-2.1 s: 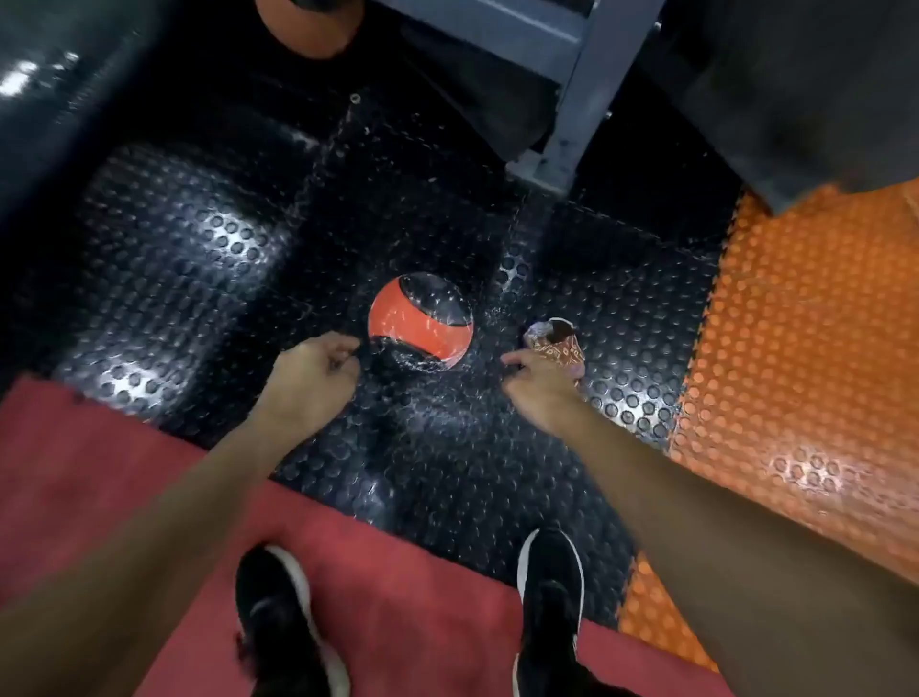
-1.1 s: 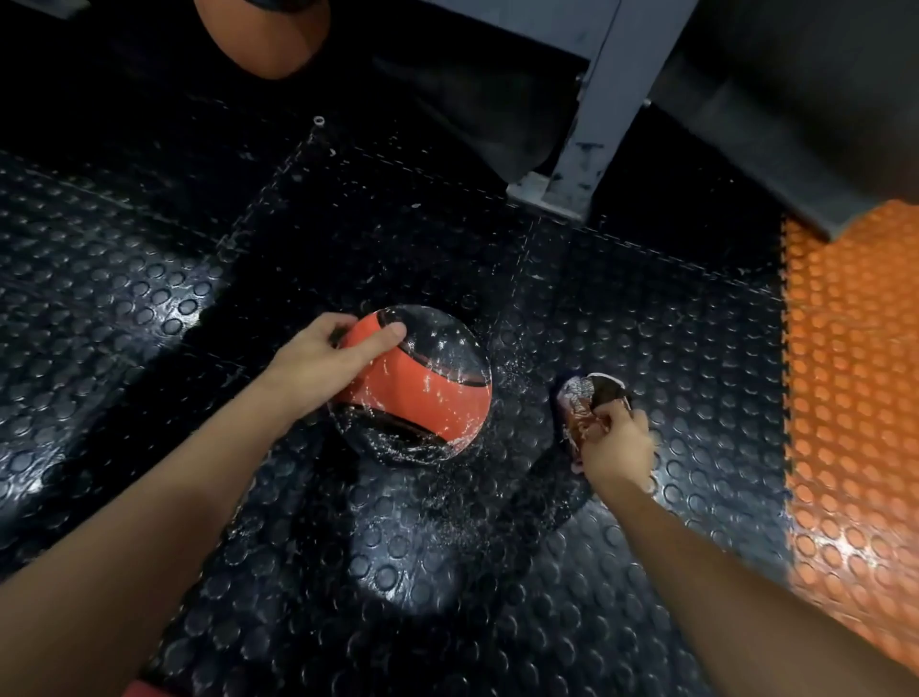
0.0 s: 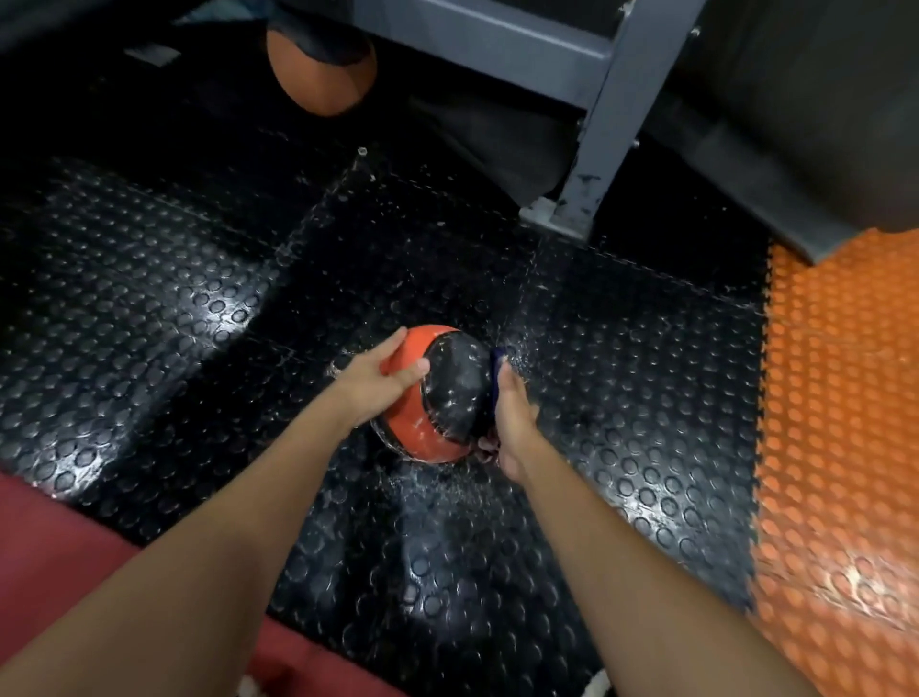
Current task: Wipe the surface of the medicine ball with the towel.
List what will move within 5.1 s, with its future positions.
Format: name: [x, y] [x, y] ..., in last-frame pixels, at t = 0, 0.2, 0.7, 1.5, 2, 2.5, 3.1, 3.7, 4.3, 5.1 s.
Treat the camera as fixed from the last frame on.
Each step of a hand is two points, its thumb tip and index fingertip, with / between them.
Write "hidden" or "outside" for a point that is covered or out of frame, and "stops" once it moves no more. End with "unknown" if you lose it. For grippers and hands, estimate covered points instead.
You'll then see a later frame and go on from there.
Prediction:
orange and black medicine ball: [435, 394] [440, 392] [435, 391] [431, 398] [448, 429] [450, 421] [445, 416] [433, 425] [442, 412] [463, 415]
navy patterned towel: [495, 407] [497, 406] [499, 387] [499, 400] [515, 417] [496, 381] [512, 422] [493, 390] [517, 384] [528, 408]
left hand: [431, 359]/[407, 326] [433, 355]/[407, 322] [421, 340]/[406, 322] [440, 357]/[384, 350] [431, 351]/[407, 360] [437, 344]/[411, 353] [427, 337]/[410, 354] [396, 357]/[378, 380] [419, 340]/[410, 344] [444, 350]/[431, 345]
right hand: [503, 350]/[499, 362] [508, 356]/[495, 364] [507, 373]/[493, 372] [508, 372]/[475, 385] [525, 397]/[507, 387] [507, 364]/[489, 366] [511, 390]/[480, 398] [492, 360]/[472, 377] [527, 373]/[509, 367] [529, 389]/[499, 406]

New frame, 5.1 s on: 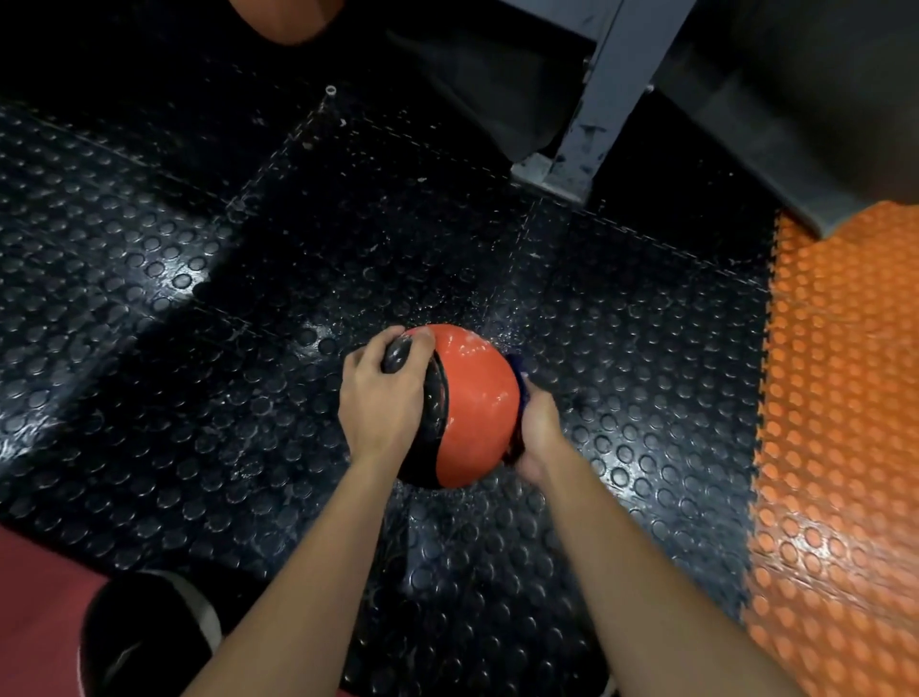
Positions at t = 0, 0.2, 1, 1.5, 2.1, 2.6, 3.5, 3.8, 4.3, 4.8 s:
orange and black medicine ball: [445, 405] [428, 402] [416, 403] [426, 404] [424, 387] [412, 385] [404, 385] [401, 379] [393, 367] [398, 372]
navy patterned towel: [518, 394] [479, 358] [489, 371] [467, 357] [481, 341] [482, 350] [464, 340] [470, 342] [446, 333] [476, 377]
left hand: [423, 327]/[407, 321] [398, 322]/[393, 325] [377, 330]/[377, 332] [402, 326]/[393, 326] [404, 289]/[381, 319] [404, 295]/[383, 333] [379, 297]/[373, 318] [377, 286]/[380, 314] [321, 314]/[317, 339] [323, 305]/[325, 328]
right hand: [520, 372]/[486, 390] [489, 326]/[472, 329] [507, 349]/[490, 330] [479, 315]/[455, 319] [491, 313]/[475, 340] [481, 311]/[475, 310] [468, 311]/[444, 319] [469, 308]/[448, 317] [446, 293]/[436, 293] [463, 326]/[440, 359]

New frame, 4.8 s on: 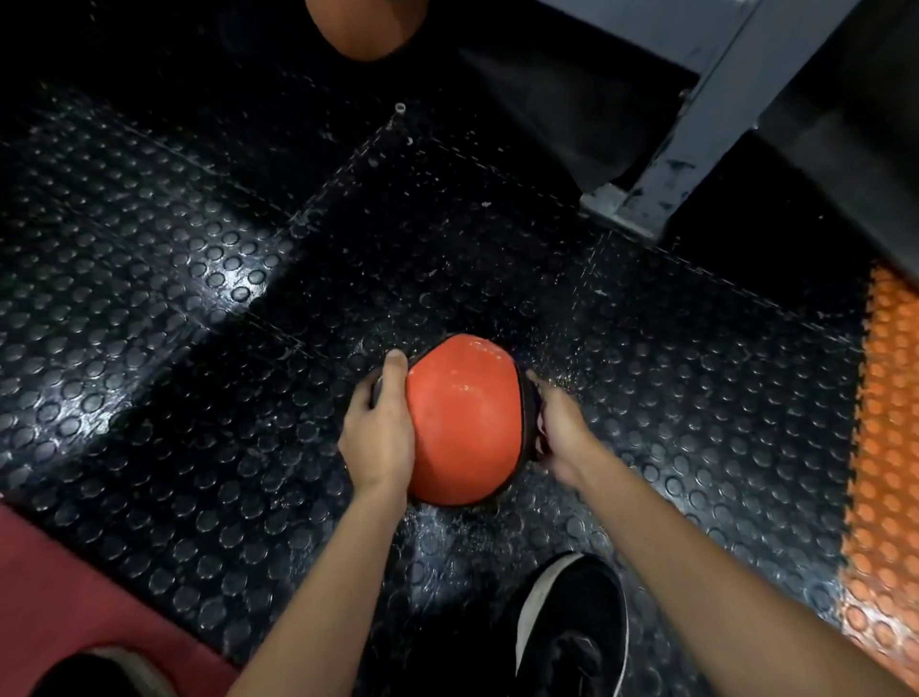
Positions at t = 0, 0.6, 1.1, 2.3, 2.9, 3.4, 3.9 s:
orange and black medicine ball: [459, 420] [451, 415] [429, 413] [439, 409] [434, 412] [438, 412] [465, 390]
navy patterned towel: [538, 428] [533, 416] [503, 414] [513, 415] [512, 415] [507, 410] [539, 387]
left hand: [390, 345]/[384, 363] [387, 326]/[394, 368] [363, 339]/[363, 359] [379, 348]/[366, 362] [362, 356]/[360, 368] [375, 360]/[366, 371] [425, 322]/[386, 342]
right hand: [527, 371]/[501, 405] [518, 368]/[483, 391] [523, 372]/[501, 387] [534, 382]/[509, 402] [525, 395]/[496, 414] [534, 387]/[509, 399] [554, 359]/[534, 365]

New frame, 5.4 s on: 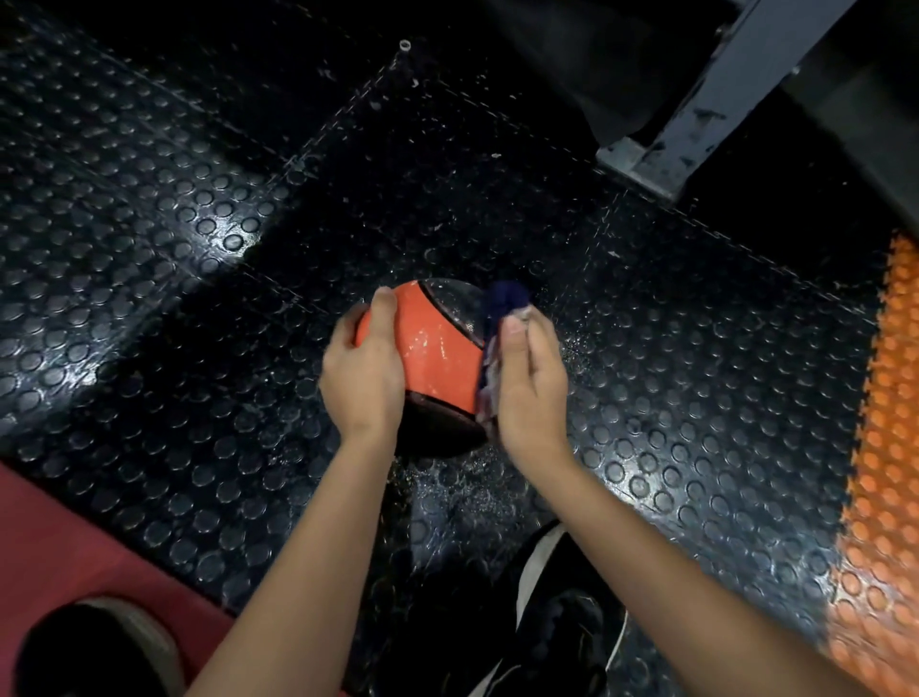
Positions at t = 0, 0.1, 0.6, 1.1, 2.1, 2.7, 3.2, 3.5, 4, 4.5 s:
orange and black medicine ball: [434, 368] [446, 366] [448, 370] [451, 370] [445, 364] [457, 373] [451, 364] [439, 369] [443, 367] [426, 360]
navy patterned towel: [497, 345] [530, 345] [531, 346] [531, 341] [503, 352] [538, 337] [528, 345] [506, 342] [499, 327] [494, 317]
left hand: [378, 282]/[375, 298] [388, 281]/[381, 294] [403, 280]/[387, 291] [405, 281]/[391, 290] [400, 278]/[390, 294] [411, 290]/[394, 297] [392, 280]/[384, 294] [386, 292]/[379, 301] [385, 285]/[378, 298] [370, 256]/[379, 328]
right hand: [512, 321]/[480, 323] [536, 322]/[505, 336] [539, 319]/[509, 322] [538, 325]/[507, 331] [536, 315]/[506, 313] [543, 337]/[514, 336] [538, 315]/[506, 332] [513, 307]/[496, 314] [507, 291]/[490, 308] [489, 271]/[473, 293]

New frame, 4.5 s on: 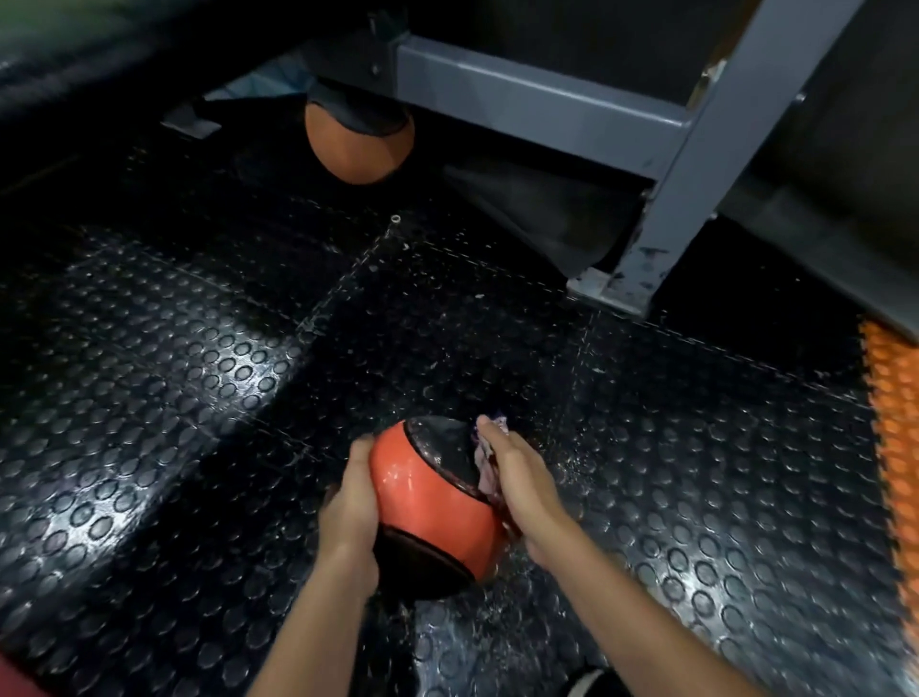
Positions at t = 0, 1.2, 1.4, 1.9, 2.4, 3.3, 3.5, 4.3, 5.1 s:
orange and black medicine ball: [429, 507] [439, 434] [439, 436] [443, 429] [440, 432] [433, 432] [439, 435] [450, 448] [451, 463]
navy patterned towel: [488, 460] [490, 401] [498, 401] [511, 411] [498, 402] [479, 399] [496, 405] [500, 420] [514, 424]
left hand: [370, 419]/[383, 475] [381, 365]/[390, 396] [382, 367]/[392, 395] [378, 363]/[391, 394] [380, 367]/[389, 396] [373, 371]/[386, 398] [372, 376]/[392, 400] [410, 380]/[405, 392] [411, 399]/[405, 398]
right hand: [479, 418]/[466, 438] [499, 369]/[482, 384] [507, 376]/[484, 403] [496, 376]/[487, 395] [495, 366]/[483, 389] [485, 358]/[476, 392] [501, 371]/[483, 404] [507, 375]/[492, 410] [515, 382]/[500, 413]

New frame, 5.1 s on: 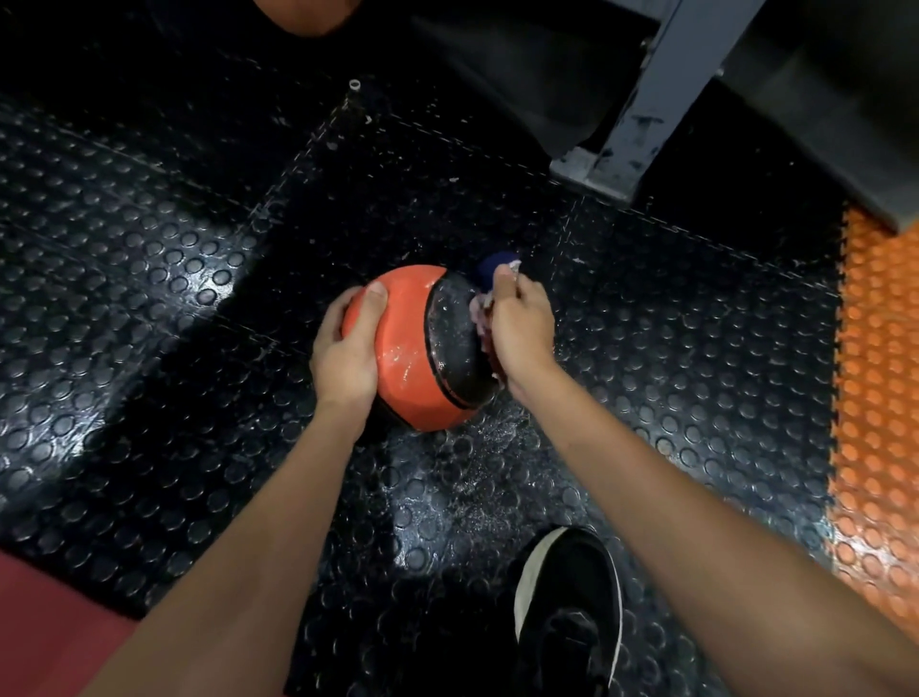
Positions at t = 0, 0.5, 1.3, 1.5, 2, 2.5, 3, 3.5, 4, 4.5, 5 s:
navy patterned towel: [488, 309] [489, 299] [498, 316] [457, 315] [469, 314] [485, 332] [475, 312] [470, 283] [485, 289] [472, 279] [462, 281]
left hand: [377, 279]/[371, 283] [381, 266]/[373, 276] [374, 279]/[370, 284] [371, 284]/[366, 287] [369, 296]/[360, 292] [318, 297]/[324, 313] [360, 288]/[366, 280] [340, 283]/[348, 285] [355, 280]/[361, 275] [352, 284]/[358, 277] [360, 290]/[365, 280]
right hand: [490, 264]/[474, 298] [494, 260]/[480, 301] [500, 278]/[486, 320] [470, 270]/[450, 289] [479, 274]/[460, 312] [502, 287]/[475, 331] [485, 290]/[463, 300] [466, 281]/[458, 308] [490, 285]/[471, 314] [481, 278]/[462, 308] [472, 278]/[455, 309]

